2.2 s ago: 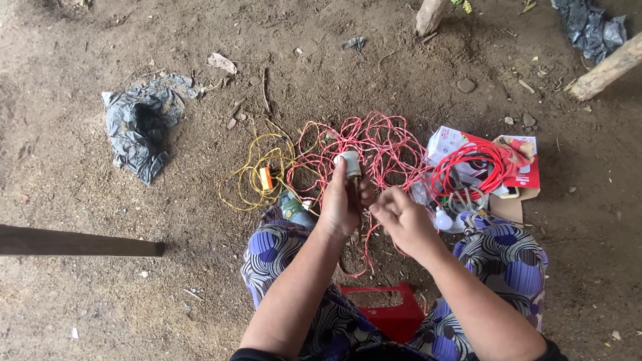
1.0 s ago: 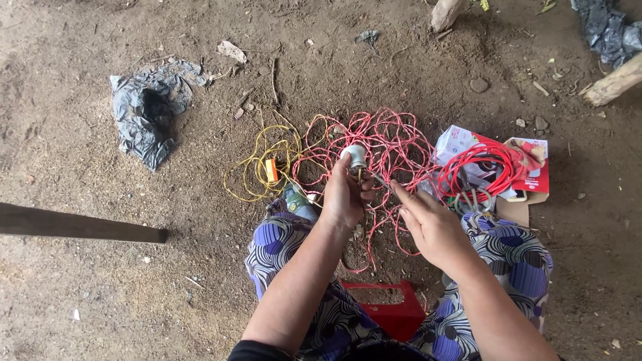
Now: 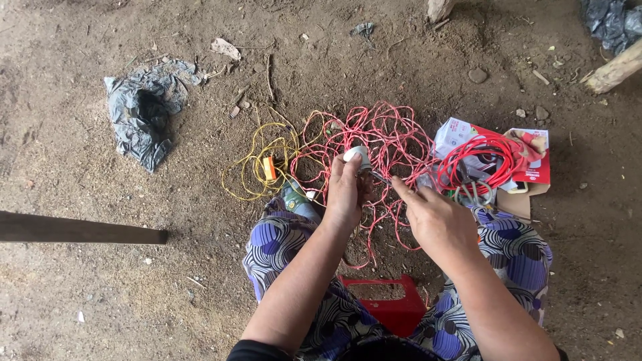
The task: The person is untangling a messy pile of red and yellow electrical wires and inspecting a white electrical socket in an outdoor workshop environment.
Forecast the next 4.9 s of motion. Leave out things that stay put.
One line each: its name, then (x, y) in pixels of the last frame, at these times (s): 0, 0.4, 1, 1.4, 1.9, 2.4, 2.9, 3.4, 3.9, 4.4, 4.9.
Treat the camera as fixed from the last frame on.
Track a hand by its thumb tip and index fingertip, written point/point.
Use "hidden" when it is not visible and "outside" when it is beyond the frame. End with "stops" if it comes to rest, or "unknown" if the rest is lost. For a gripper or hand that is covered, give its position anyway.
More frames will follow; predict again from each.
white lamp socket: (357, 158) (357, 160) (360, 162) (365, 163) (366, 162) (368, 163) (365, 162) (367, 161) (366, 160) (367, 161) (372, 163)
orange and black screwdriver: (395, 187) (399, 187) (404, 191) (410, 195) (409, 198) (411, 199) (409, 196) (412, 198) (406, 197) (400, 202) (402, 205)
left hand: (357, 153)/(355, 156) (360, 155)/(357, 162) (362, 158)/(358, 162) (367, 159)/(368, 164) (366, 160)/(370, 158) (370, 163)/(371, 157) (369, 158)/(366, 160) (372, 156)/(371, 157) (370, 159)/(368, 156) (368, 161)/(369, 157) (375, 161)/(376, 160)
right hand: (409, 201)/(392, 177) (413, 203)/(394, 174) (416, 202)/(403, 182) (420, 204)/(406, 189) (419, 209)/(406, 195) (425, 208)/(411, 194) (416, 207)/(406, 198) (420, 201)/(410, 193) (412, 208)/(404, 192) (404, 211)/(397, 193) (408, 218)/(399, 199)

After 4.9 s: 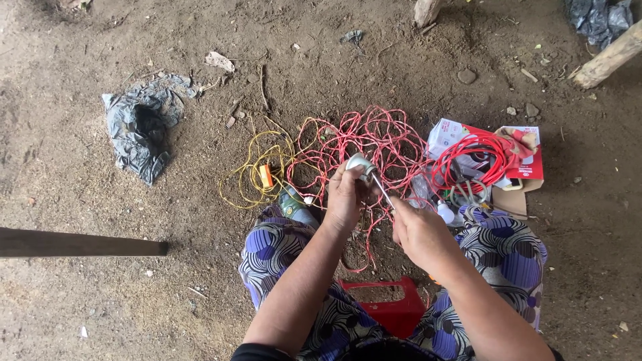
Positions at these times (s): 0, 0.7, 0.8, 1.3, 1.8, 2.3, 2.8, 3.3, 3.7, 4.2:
white lamp socket: (360, 166) (357, 160) (358, 161) (357, 162) (364, 163) (373, 168) (383, 178) (379, 174) (383, 178) (365, 165)
orange and black screwdriver: (391, 206) (398, 184) (393, 187) (396, 205) (404, 207) (422, 200) (420, 204) (421, 202) (418, 218) (415, 237)
left hand: (363, 165)/(365, 163) (358, 160)/(364, 157) (357, 159)/(365, 158) (356, 163)/(360, 159) (369, 175)/(366, 165) (381, 186)/(381, 170) (393, 200)/(390, 175) (389, 191)/(387, 175) (390, 195)/(389, 186) (349, 153)/(375, 166)
right hand: (397, 218)/(388, 200) (373, 205)/(386, 194) (366, 202)/(380, 193) (381, 197)/(375, 182) (384, 199)/(380, 181) (400, 192)/(399, 178) (401, 190)/(403, 190) (403, 190)/(405, 182) (400, 190)/(398, 187) (417, 202)/(415, 193)

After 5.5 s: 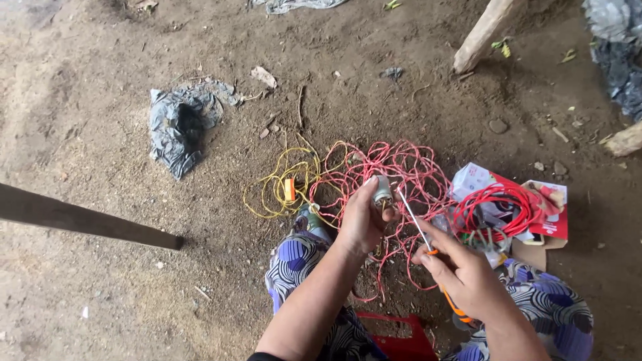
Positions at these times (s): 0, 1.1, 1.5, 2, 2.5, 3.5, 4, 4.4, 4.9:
white lamp socket: (381, 192) (385, 193) (385, 193) (382, 194) (382, 196) (382, 193) (391, 184) (390, 186) (435, 177)
orange and black screwdriver: (433, 253) (437, 278) (437, 277) (429, 275) (423, 274) (422, 256) (422, 255) (421, 257) (441, 245)
left hand: (376, 178)/(386, 183) (379, 179)/(389, 184) (380, 179)/(386, 184) (383, 181)/(384, 188) (386, 186)/(384, 190) (372, 172)/(388, 181) (361, 176)/(375, 184) (383, 183)/(395, 197) (247, 182)/(261, 173)
right hand: (427, 258)/(421, 220) (426, 266)/(412, 234) (427, 264)/(411, 233) (419, 267)/(408, 234) (416, 267)/(405, 235) (410, 235)/(400, 224) (407, 235)/(398, 228) (413, 238)/(404, 233) (436, 215)/(432, 211)

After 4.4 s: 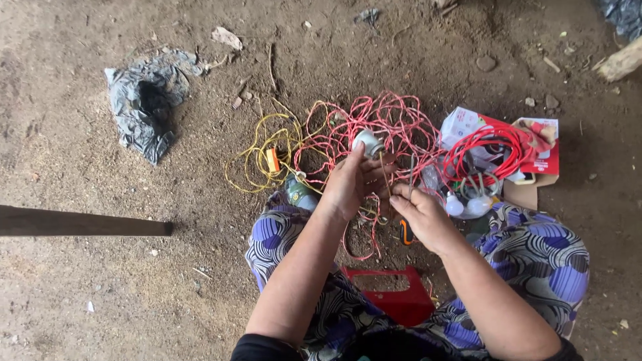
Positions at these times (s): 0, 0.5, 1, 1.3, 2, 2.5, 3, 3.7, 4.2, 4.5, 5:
white lamp socket: (367, 144) (418, 128) (424, 146) (424, 147) (431, 166) (437, 193) (435, 191) (454, 203) (467, 193) (442, 210) (381, 205)
orange and black screwdriver: (407, 216) (429, 199) (438, 199) (434, 201) (426, 220) (442, 217) (448, 222) (450, 230) (460, 227) (474, 237) (440, 308)
yellow electrical wire: (268, 154) (265, 150) (263, 146) (265, 140) (290, 132) (287, 156) (302, 153) (292, 171) (283, 170) (281, 171) (285, 165)
small white socket cap: (301, 176) (301, 176) (301, 176) (297, 170) (332, 201) (433, 232) (448, 193) hidden hidden hidden (375, 208)
left hand: (358, 142)/(375, 156) (207, 161)/(223, 149) (289, 152)/(278, 168) (286, 155)/(287, 149) (263, 113)/(278, 67) (305, 128)/(270, 138) (321, 120)/(303, 112) (418, 267)/(408, 261) (431, 276)/(436, 273) (446, 314)/(444, 314) (364, 194)/(388, 197)
right hand: (397, 197)/(388, 193) (422, 169)/(418, 164) (433, 179)/(427, 179) (431, 181)/(424, 180) (431, 190)/(422, 195) (450, 196)/(448, 196) (485, 186)/(455, 186) (477, 183)/(451, 189) (483, 182)/(472, 189) (482, 192)/(474, 181) (439, 306)/(427, 281)

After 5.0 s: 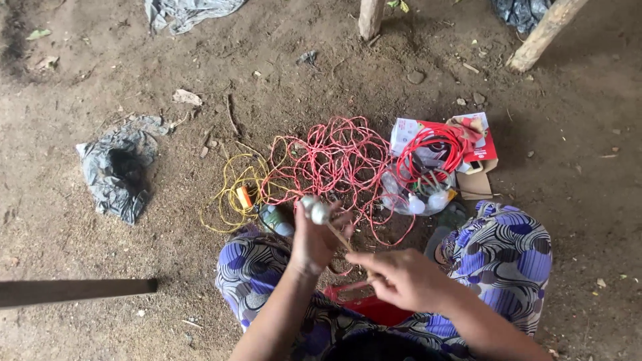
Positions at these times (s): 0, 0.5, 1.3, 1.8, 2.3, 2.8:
white lamp socket: (310, 206) (310, 207) (281, 185) (288, 204) (302, 200) (314, 200)
orange and black screwdriver: (371, 281) (399, 223) (401, 190) (401, 190) hidden hidden
yellow electrical wire: (239, 193) (245, 181) (235, 176) (222, 195) stops
small white socket cap: (320, 214) (307, 204) (290, 190) (299, 209) (318, 207) (328, 204)
left hand: (297, 200)/(321, 199) (301, 193)/(309, 187) (264, 178)/(272, 176) (285, 201)/(282, 194) (316, 204)/(300, 184) (315, 199)/(310, 183)
right hand: (374, 280)/(350, 257) (389, 194)/(385, 188) (329, 171)/(327, 175) (290, 219)/(297, 198) (314, 209)/(315, 197) (319, 202)/(323, 187)

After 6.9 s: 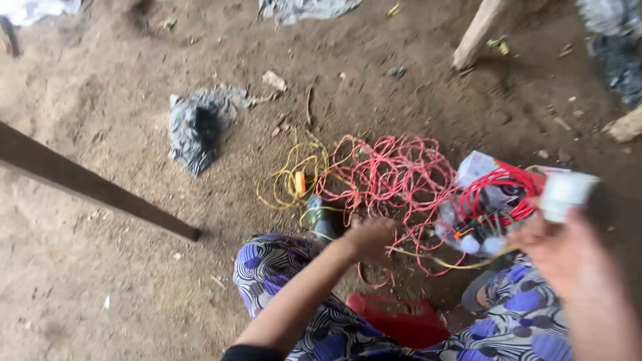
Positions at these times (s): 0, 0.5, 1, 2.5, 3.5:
white lamp socket: (565, 197) hidden hidden (310, 104) (267, 127)
yellow electrical wire: (299, 178) (298, 177) (295, 178) (260, 157) (261, 137)
left hand: (396, 272)/(403, 223) (332, 244)/(329, 240) (243, 214)/(230, 221) (195, 234)/(205, 233) (120, 140)/(130, 145)

